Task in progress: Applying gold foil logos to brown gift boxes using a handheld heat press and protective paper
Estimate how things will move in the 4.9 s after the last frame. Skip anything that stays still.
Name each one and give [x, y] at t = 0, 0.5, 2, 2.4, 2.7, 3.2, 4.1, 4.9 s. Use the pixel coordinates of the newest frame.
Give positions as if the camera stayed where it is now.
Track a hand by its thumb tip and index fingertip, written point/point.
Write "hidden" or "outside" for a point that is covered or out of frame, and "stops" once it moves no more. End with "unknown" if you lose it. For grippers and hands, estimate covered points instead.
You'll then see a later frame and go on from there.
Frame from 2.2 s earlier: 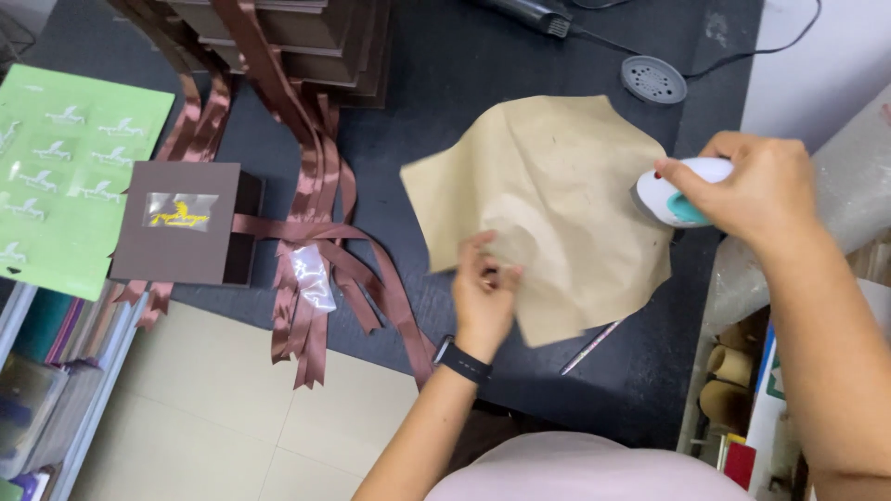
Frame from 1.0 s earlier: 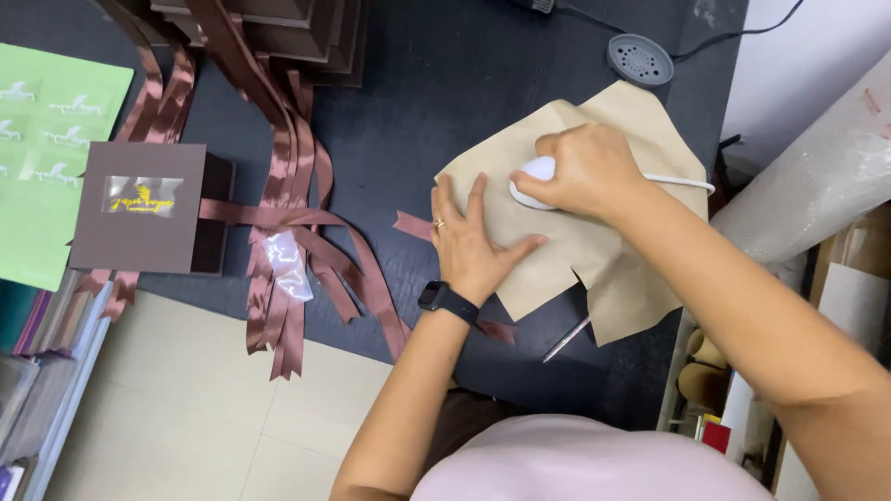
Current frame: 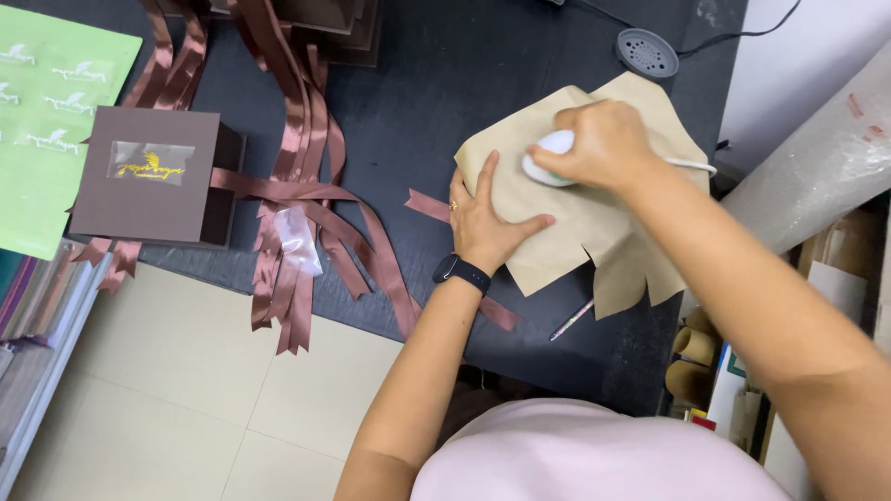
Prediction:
white and teal mini heat press: [554, 157] [582, 164] [559, 165] [542, 172] [546, 155] [559, 146] [579, 159] [551, 171]
right hand: [529, 152]/[568, 145] [562, 152]/[606, 154] [528, 165]/[567, 155] [516, 169]/[556, 160] [525, 146]/[570, 145] [533, 143]/[575, 142] [552, 161]/[588, 149] [521, 165]/[559, 155]

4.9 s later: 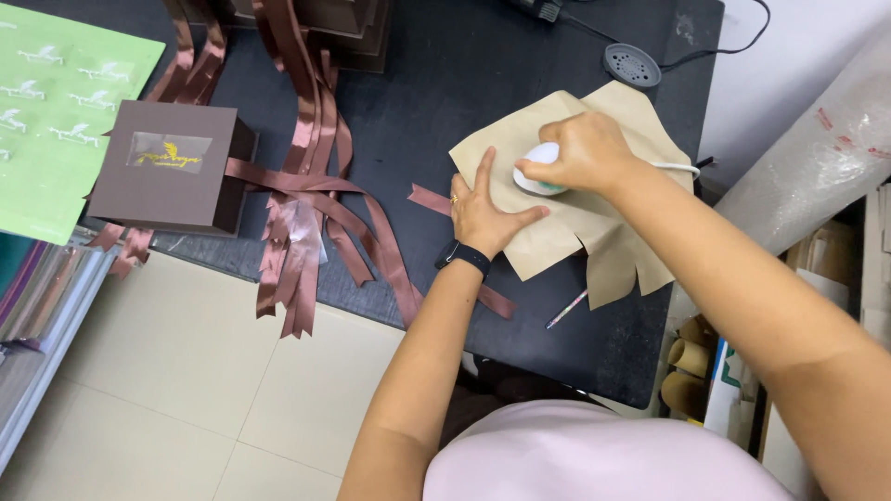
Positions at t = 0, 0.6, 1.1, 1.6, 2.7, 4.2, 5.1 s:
white and teal mini heat press: [544, 168] [551, 179] [561, 176] [531, 151] [547, 147] [572, 157] [553, 158]
left hand: [548, 212]/[490, 149] [549, 213]/[491, 149] [549, 214]/[492, 151] [549, 214]/[481, 148] [536, 219]/[481, 166] [536, 221]/[479, 169] [539, 220]/[465, 169]
right hand: [517, 162]/[552, 154] [526, 171]/[559, 159] [534, 169]/[568, 158] [502, 151]/[537, 143] [528, 149]/[563, 138] [546, 149]/[580, 145] [529, 149]/[564, 143]

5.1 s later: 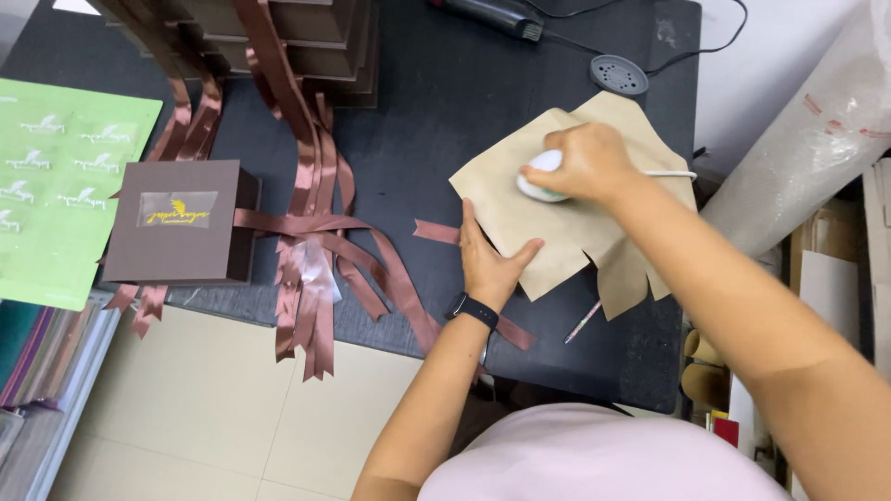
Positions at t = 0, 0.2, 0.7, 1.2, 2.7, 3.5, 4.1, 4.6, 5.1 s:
white and teal mini heat press: [547, 177] [557, 194] [566, 191] [641, 53] [634, 57] stops
tan protective paper sheet: [576, 206] [581, 204] [598, 196] [615, 179] [660, 185] [662, 175] [665, 209] stops
brown gift box with gold logo and ribbon: hidden hidden hidden hidden [555, 172] [546, 190] [493, 185] [482, 174] [474, 175]
left hand: [541, 242]/[462, 198] [542, 243]/[463, 199] [543, 242]/[470, 197] [545, 235]/[483, 196] [621, 274]/[608, 238] [535, 222]/[480, 198] [477, 219]/[420, 189] [457, 224]/[408, 205] [437, 239]/[394, 212]
right hand: [523, 173]/[556, 162] [531, 192]/[563, 181] [541, 194]/[569, 182] [617, 28]/[646, 21] [691, 243]/[694, 193] [601, 243]/[599, 205] [580, 222]/[568, 196] [527, 248]/[528, 173] [471, 266]/[447, 209]

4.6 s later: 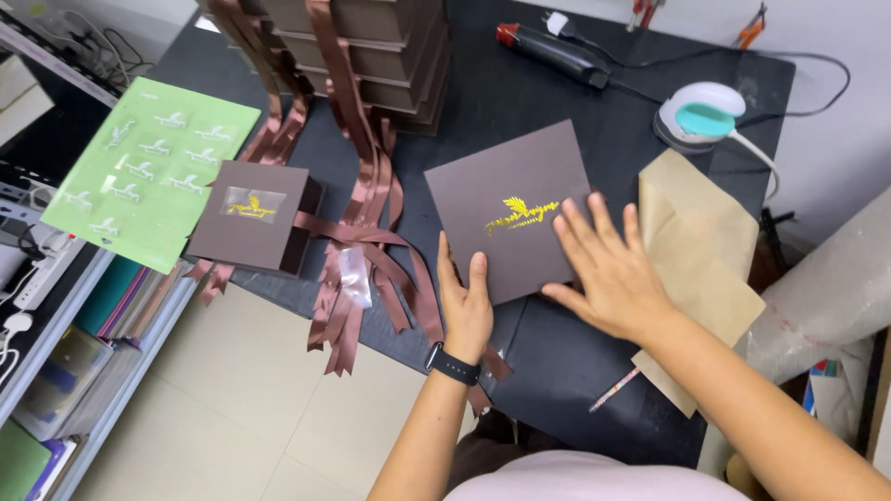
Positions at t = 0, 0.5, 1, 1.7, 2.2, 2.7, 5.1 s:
brown gift box with gold logo and ribbon: [511, 213] [501, 213] [490, 218] [493, 217] [475, 214] [498, 213] [188, 33]
left hand: [478, 257]/[437, 231] [455, 267]/[421, 236] [436, 273]/[407, 244] [445, 269]/[412, 247] [435, 271]/[397, 244] [435, 258]/[404, 228] [50, 219]/[63, 212]
right hand: [542, 291]/[554, 219] [481, 299]/[465, 243] [601, 189]/[625, 115] [486, 310]/[476, 247] [536, 279]/[560, 209] [556, 236]/[545, 205] [134, 56]/[153, 37]

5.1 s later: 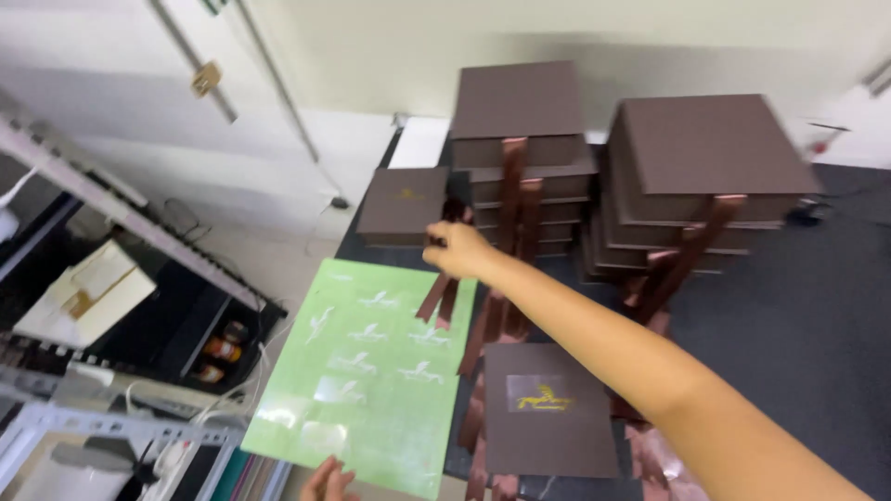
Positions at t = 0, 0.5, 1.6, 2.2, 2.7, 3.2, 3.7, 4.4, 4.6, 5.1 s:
plain brown gift box with ribbon: [710, 153] [686, 153] [781, 387] [789, 388] [759, 371] [800, 386] stops
left hand: [355, 462]/[353, 445] [703, 217]/[637, 181] outside outside outside outside/[886, 412] [465, 412]/[453, 388] [456, 392]/[440, 376] [449, 384]/[394, 360] [399, 366]/[384, 348]
right hand: [427, 253]/[430, 230] [796, 179]/[778, 160] outside/[880, 330] outside outside unknown

